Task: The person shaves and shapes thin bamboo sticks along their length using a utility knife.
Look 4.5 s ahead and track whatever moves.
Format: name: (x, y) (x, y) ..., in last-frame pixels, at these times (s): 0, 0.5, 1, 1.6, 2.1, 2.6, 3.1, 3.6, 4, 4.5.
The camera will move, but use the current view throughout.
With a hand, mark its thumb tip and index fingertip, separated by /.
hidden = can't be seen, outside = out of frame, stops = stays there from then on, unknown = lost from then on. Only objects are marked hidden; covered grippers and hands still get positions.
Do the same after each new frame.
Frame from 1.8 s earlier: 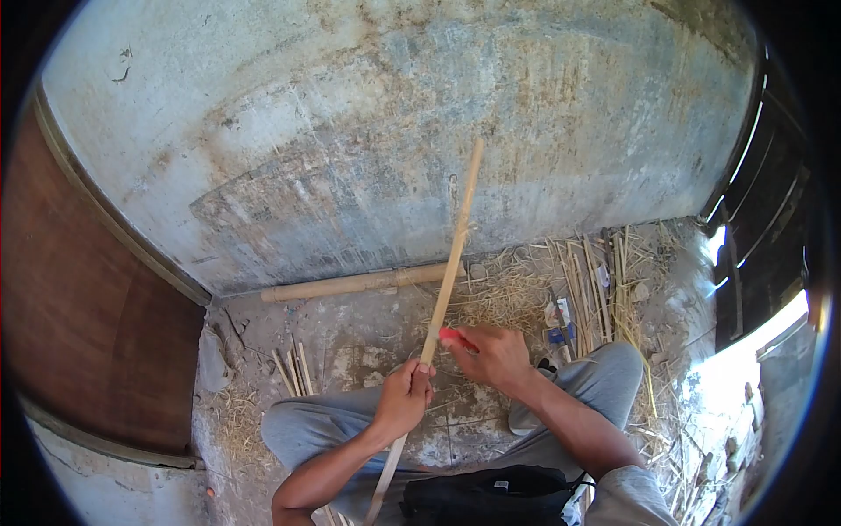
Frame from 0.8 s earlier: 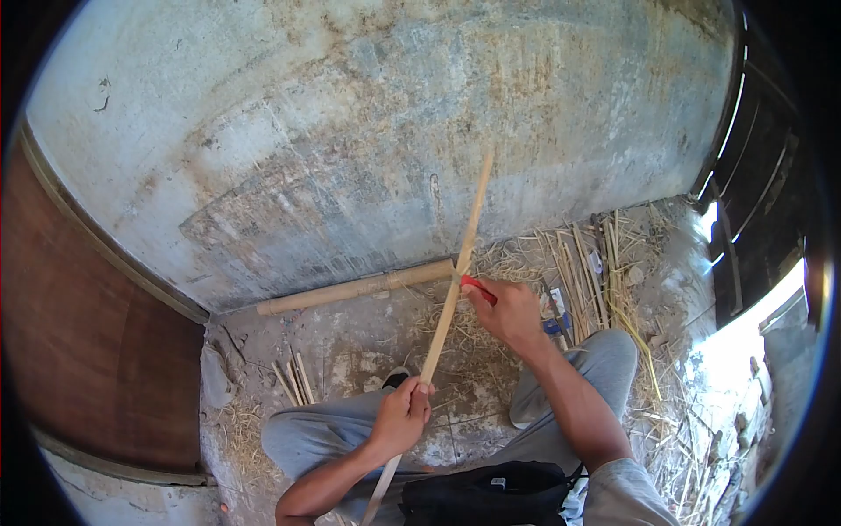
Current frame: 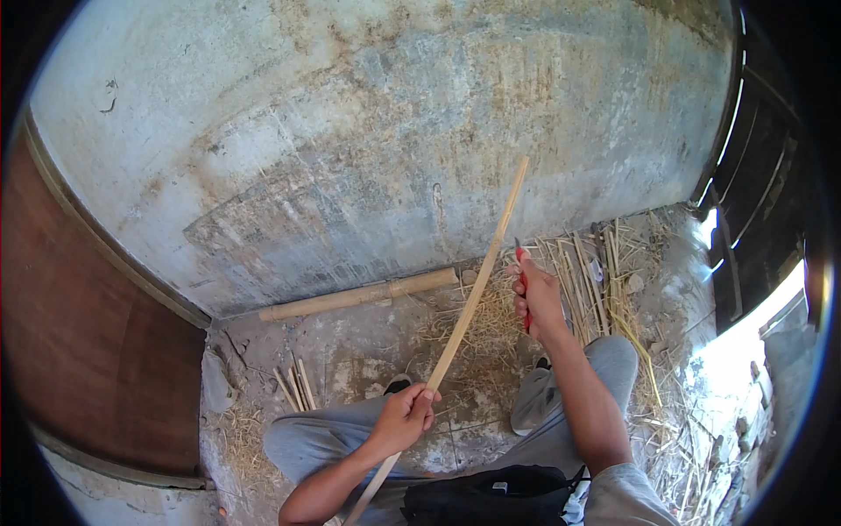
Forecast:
long thin bamboo strip: (457, 337) (441, 333) (444, 342) (431, 339) (429, 336) (428, 334) (450, 337) (455, 341) (459, 346) (426, 336)
red utility knife: (524, 276) (488, 313) (485, 310) (459, 344) (455, 347) (455, 343) (489, 303) (506, 283) (527, 269) (456, 351)
left hand: (431, 391)/(439, 399) (424, 380)/(434, 388) (427, 380)/(438, 389) (416, 369)/(431, 381) (414, 370)/(425, 387) (415, 370)/(425, 388) (428, 385)/(434, 404) (428, 384)/(433, 404) (430, 386)/(435, 406) (413, 365)/(424, 383)
right hand: (526, 257)/(510, 273) (482, 315)/(501, 284) (478, 316)/(485, 307) (450, 349)/(454, 339) (447, 354)/(458, 343) (446, 350)/(459, 339) (478, 304)/(484, 298) (497, 281)/(507, 280) (519, 265)/(521, 270) (448, 358)/(458, 354)

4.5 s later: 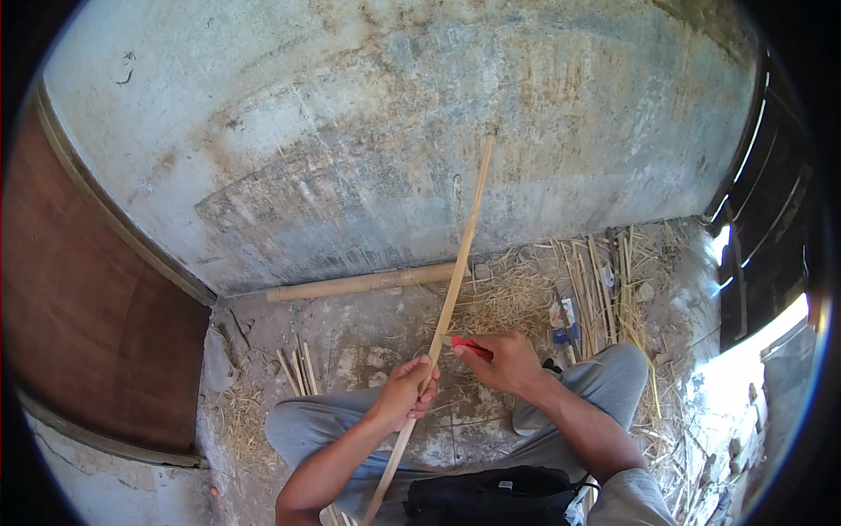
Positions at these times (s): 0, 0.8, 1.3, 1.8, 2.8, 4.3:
long thin bamboo strip: (442, 329) (446, 330) (450, 332) (460, 337) (462, 340) (474, 344)
red utility knife: (472, 346) (472, 346) (479, 332) (502, 303) (515, 284) (533, 272)
left hand: (426, 358)/(435, 376) (432, 359)/(440, 379) (434, 365)/(440, 384) (439, 375)/(442, 394) (437, 380)/(440, 401) (445, 381)/(447, 403)
right hand: (463, 353)/(473, 349) (461, 350)/(477, 349) (468, 337)/(483, 337) (487, 307)/(496, 305) (506, 283)/(516, 285) (528, 275)/(532, 277)

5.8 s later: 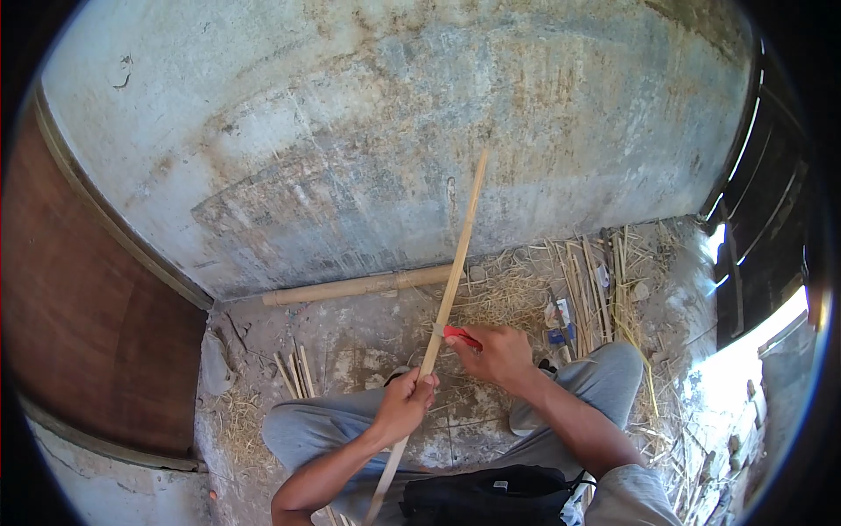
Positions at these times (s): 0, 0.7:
long thin bamboo strip: (438, 333) (456, 330)
red utility knife: (464, 337) (501, 300)
left hand: (429, 374)/(435, 383) (442, 384)/(448, 393)
right hand: (453, 342)/(466, 340) (495, 297)/(500, 296)

